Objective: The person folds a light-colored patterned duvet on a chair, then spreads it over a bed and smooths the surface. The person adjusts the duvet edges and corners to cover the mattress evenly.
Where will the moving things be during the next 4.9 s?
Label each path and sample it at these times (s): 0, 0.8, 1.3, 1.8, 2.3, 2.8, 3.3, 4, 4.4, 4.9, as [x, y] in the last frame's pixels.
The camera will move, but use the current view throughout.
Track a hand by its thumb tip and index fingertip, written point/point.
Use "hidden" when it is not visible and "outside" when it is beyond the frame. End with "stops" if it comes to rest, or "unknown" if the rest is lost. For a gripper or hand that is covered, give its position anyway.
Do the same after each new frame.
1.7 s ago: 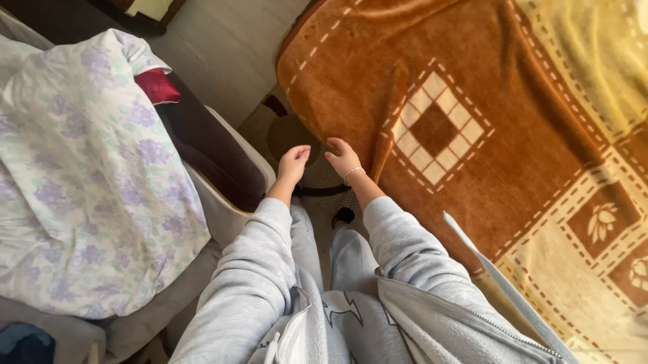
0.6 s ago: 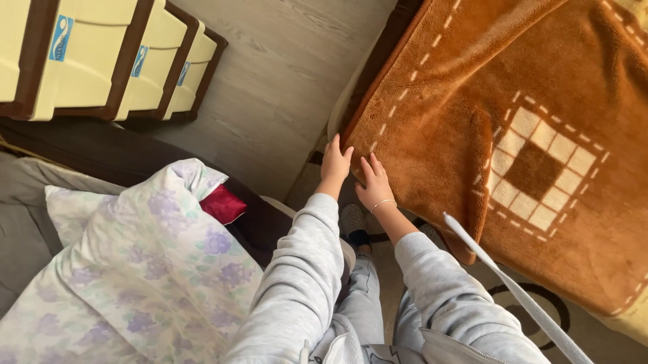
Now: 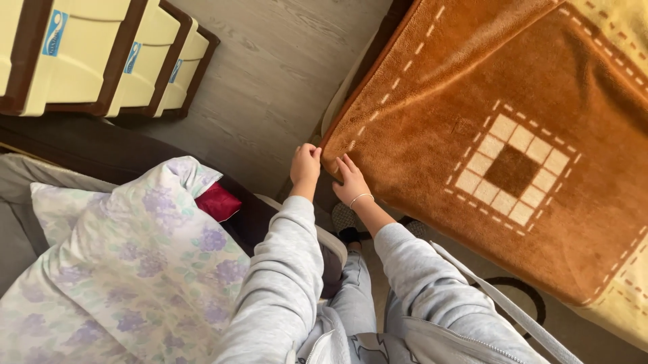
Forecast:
brown and yellow patterned blanket: [526, 131] outside stops
left hand: [319, 149]/[314, 151] [387, 177]/[383, 179] [395, 149]/[392, 148] [265, 52]/[271, 57] outside outside outside outside outside outside
right hand: [333, 185]/[337, 157] [394, 200]/[385, 168] [436, 174]/[428, 139] [315, 39]/outside outside outside outside outside outside outside

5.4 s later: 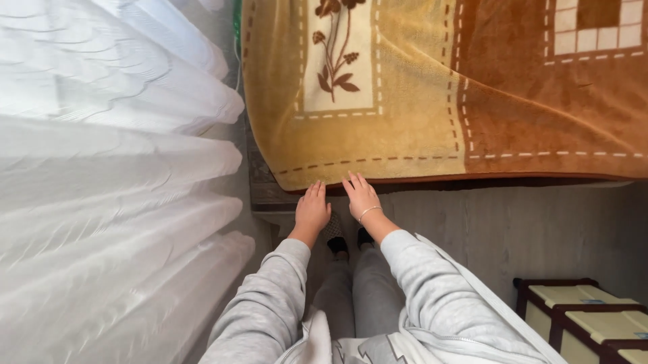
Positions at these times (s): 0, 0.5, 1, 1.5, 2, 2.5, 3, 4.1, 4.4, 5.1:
brown and yellow patterned blanket: [456, 76] [436, 80] [436, 77] outside outside outside outside outside outside outside
left hand: [329, 204]/[323, 184] [323, 186]/[325, 164] [294, 215]/[294, 205] [324, 181]/[322, 167] [347, 118]/[348, 109] [310, 52]/[309, 43] [279, 11]/outside outside/[265, 5] outside [259, 27]/[255, 25]
right hand: [352, 199]/[344, 180] [334, 185]/[330, 180] [324, 215]/[320, 204] [336, 179]/[332, 166] [368, 119]/[360, 109] [350, 96]/[342, 87] [339, 51]/[340, 46] [336, 52]/[330, 35] [336, 52]/[331, 35] [341, 52]/[330, 33]

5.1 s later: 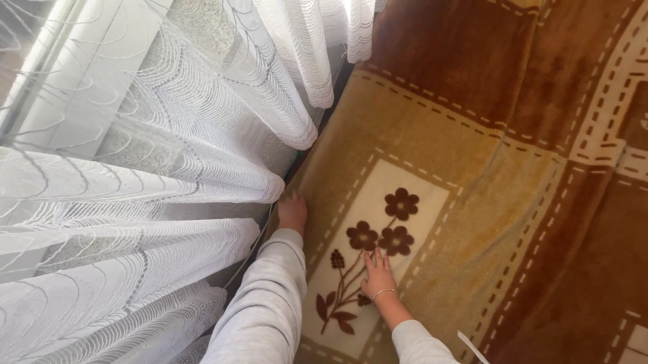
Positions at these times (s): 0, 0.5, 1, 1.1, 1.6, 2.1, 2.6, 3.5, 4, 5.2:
brown and yellow patterned blanket: [516, 167] [524, 173] [530, 229] [530, 229] [530, 229] [530, 229] outside [467, 340] stops
left hand: [300, 205]/[300, 196] [286, 231]/[284, 234] [296, 285]/[287, 264] [294, 310]/[289, 287] outside/[280, 351] outside outside outside outside outside
right hand: [365, 279]/[365, 250] [364, 283]/[366, 258] [361, 329]/[362, 310] [357, 341]/[358, 327] outside outside outside outside outside outside

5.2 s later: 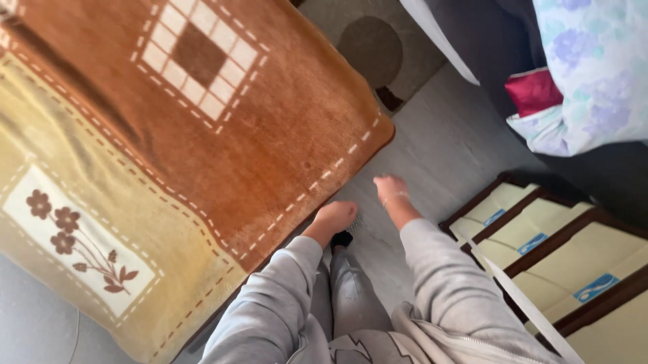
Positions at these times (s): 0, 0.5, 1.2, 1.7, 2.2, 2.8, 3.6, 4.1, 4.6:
left hand: [356, 211]/[354, 213] [308, 213]/[311, 207] [322, 184]/[331, 173] [605, 25]/[606, 27] outside outside unknown
right hand: [380, 185]/[375, 184] [335, 211]/[324, 196] [389, 179]/[371, 154] [617, 84]/[598, 59] outside outside outside unknown

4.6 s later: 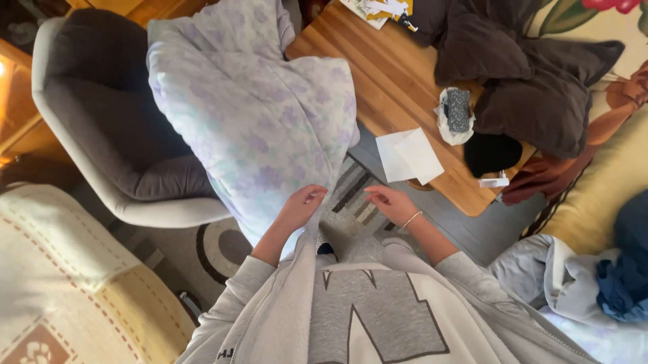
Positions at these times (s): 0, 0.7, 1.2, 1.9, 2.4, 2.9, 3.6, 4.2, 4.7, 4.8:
white duvet with lilac flowers: [253, 111] [253, 111] [253, 111] [234, 96] [234, 87] [240, 80] [261, 118] [271, 130] [323, 155] [331, 163]
left hand: [323, 194]/[326, 191] [301, 136]/[301, 135] [316, 101]/[315, 102] [317, 106]/[319, 111] [318, 109]/[317, 111] [329, 100]/[306, 108] [298, 141]/[284, 138] [317, 186]/[298, 182] [376, 163]/[366, 165] [387, 158]/[389, 168]
right hand: [376, 200]/[367, 191] [357, 125]/[349, 115] [346, 83]/[347, 67] [333, 77]/[345, 72] [307, 72]/[316, 78] [303, 94]/[314, 96] [331, 129]/[313, 87] [345, 122]/[329, 116] [405, 142]/[390, 139] [405, 146]/[393, 137]

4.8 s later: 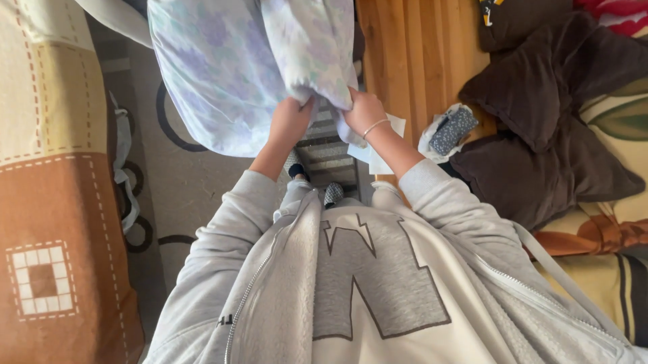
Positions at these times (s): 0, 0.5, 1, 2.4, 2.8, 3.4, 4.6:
white duvet with lilac flowers: [253, 61] [245, 60] [220, 34] outside [212, 24] [266, 22] [249, 66]
left hand: [308, 98]/[307, 111] [324, 105]/[319, 105] [241, 151]/[232, 146] [230, 110]/[223, 113] [301, 117]/[290, 127] [225, 136]/[215, 168] [323, 207]/[316, 192]
right hand: [341, 105]/[341, 90] [319, 101]/[332, 89] [296, 89]/[312, 72] [272, 97]/[283, 87] [297, 106]/[303, 90] [323, 98]/[330, 76] [316, 133]/[325, 110]

